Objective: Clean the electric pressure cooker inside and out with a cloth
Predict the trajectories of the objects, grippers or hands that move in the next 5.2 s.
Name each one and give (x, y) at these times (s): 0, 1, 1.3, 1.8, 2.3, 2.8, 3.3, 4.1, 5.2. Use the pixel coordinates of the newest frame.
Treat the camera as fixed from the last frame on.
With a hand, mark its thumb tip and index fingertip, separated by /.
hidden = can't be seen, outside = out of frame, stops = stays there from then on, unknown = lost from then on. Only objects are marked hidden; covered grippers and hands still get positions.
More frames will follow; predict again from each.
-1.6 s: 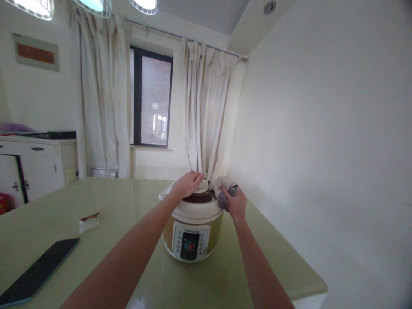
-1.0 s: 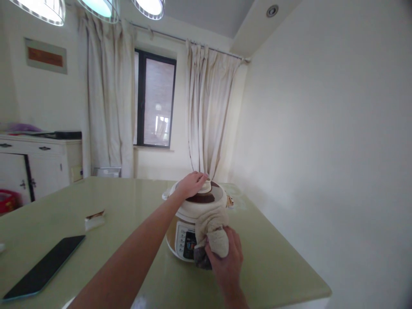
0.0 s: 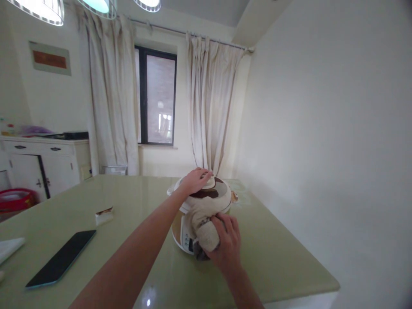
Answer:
beige and gray patterned cloth: (205, 228) (217, 240) (190, 227) (218, 221) (226, 187) (187, 224) (225, 183) (200, 215) (237, 194)
left hand: (211, 173)/(211, 175) (212, 175)/(210, 174) (211, 175)/(210, 174) (211, 176)/(210, 173) (204, 170)/(208, 171) (198, 172)/(205, 173) (201, 174)/(204, 174) stops
right hand: (205, 233)/(209, 218) (216, 240)/(225, 226) (185, 237)/(187, 219) (219, 221)/(228, 209) (225, 185)/(231, 179) (186, 236)/(189, 213) (223, 179)/(227, 179) (205, 223)/(208, 207) (233, 191)/(238, 184)

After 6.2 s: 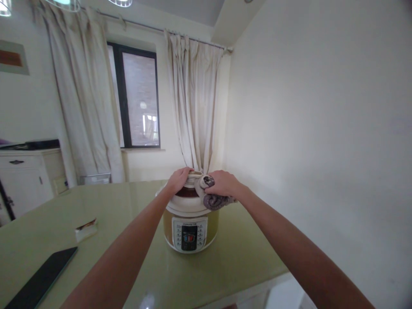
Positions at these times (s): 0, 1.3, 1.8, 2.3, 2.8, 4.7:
beige and gray patterned cloth: (212, 193) (206, 215) (224, 213) (199, 192) (196, 212) (170, 227)
left hand: (189, 168)/(195, 171) (189, 168)/(195, 172) (191, 168)/(195, 172) (184, 163)/(191, 168) (194, 172)/(195, 164) (170, 222)/(169, 213)
right hand: (205, 190)/(207, 182) (206, 231)/(211, 211) (218, 212)/(219, 202) (195, 193)/(202, 182) (190, 197)/(182, 181) (186, 173)/(185, 171)

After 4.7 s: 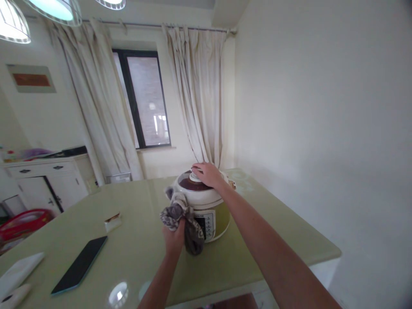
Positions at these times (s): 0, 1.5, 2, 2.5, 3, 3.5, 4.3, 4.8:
beige and gray patterned cloth: (182, 221) (168, 192) (170, 205) (177, 227) (217, 227) (184, 196) (195, 198) hidden
left hand: (181, 215)/(180, 207) (172, 185)/(170, 184) (174, 195)/(175, 195) (179, 216)/(180, 213) (214, 223)/(220, 220) (183, 186)/(179, 180) (196, 194)/(192, 179) unknown

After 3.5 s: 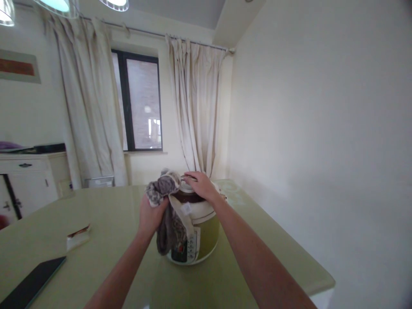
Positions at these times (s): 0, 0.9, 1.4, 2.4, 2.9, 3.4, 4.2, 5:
beige and gray patterned cloth: (169, 209) (182, 211) hidden (160, 186) (186, 223) (165, 182) (181, 211) (150, 220)
left hand: (169, 196)/(165, 189) (183, 206)/(181, 189) unknown
right hand: (185, 178)/(183, 174) (186, 174)/(183, 174) (186, 174)/(183, 174) (186, 176)/(183, 175) (185, 177)/(183, 175) (186, 175)/(184, 175) (176, 177)/(180, 173) (182, 184)/(181, 184)

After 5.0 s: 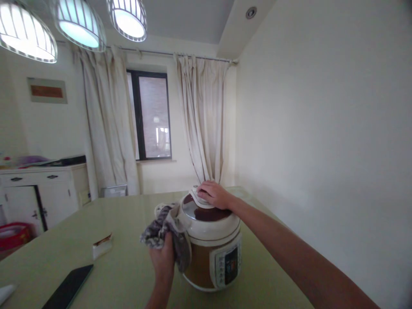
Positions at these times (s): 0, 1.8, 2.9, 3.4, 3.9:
beige and gray patterned cloth: (168, 232) (185, 269) (191, 221) (188, 243) (184, 266)
left hand: (167, 230)/(166, 223) (190, 271)/(183, 257) (188, 220)/(193, 209) unknown
right hand: (197, 195)/(196, 195) (193, 191)/(197, 197) (201, 184)/(195, 191) stops

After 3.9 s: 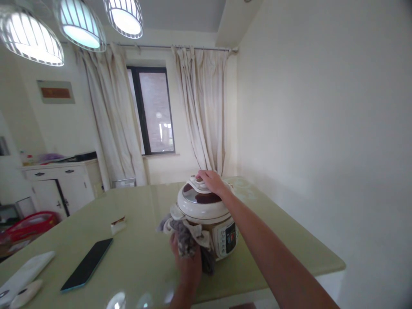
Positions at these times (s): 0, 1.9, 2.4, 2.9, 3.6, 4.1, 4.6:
white and gold electric pressure cooker: (207, 220) (207, 220) (210, 222) (215, 227) (210, 221) stops
beige and gray patterned cloth: (187, 238) hidden (182, 212) (205, 209) (197, 177) (193, 184) (197, 211)
right hand: (199, 171)/(195, 179) (196, 174)/(196, 181) (198, 180)/(200, 182) (203, 179)/(205, 182) (203, 177)/(205, 167) (206, 172)/(207, 166) (203, 172)/(204, 171)

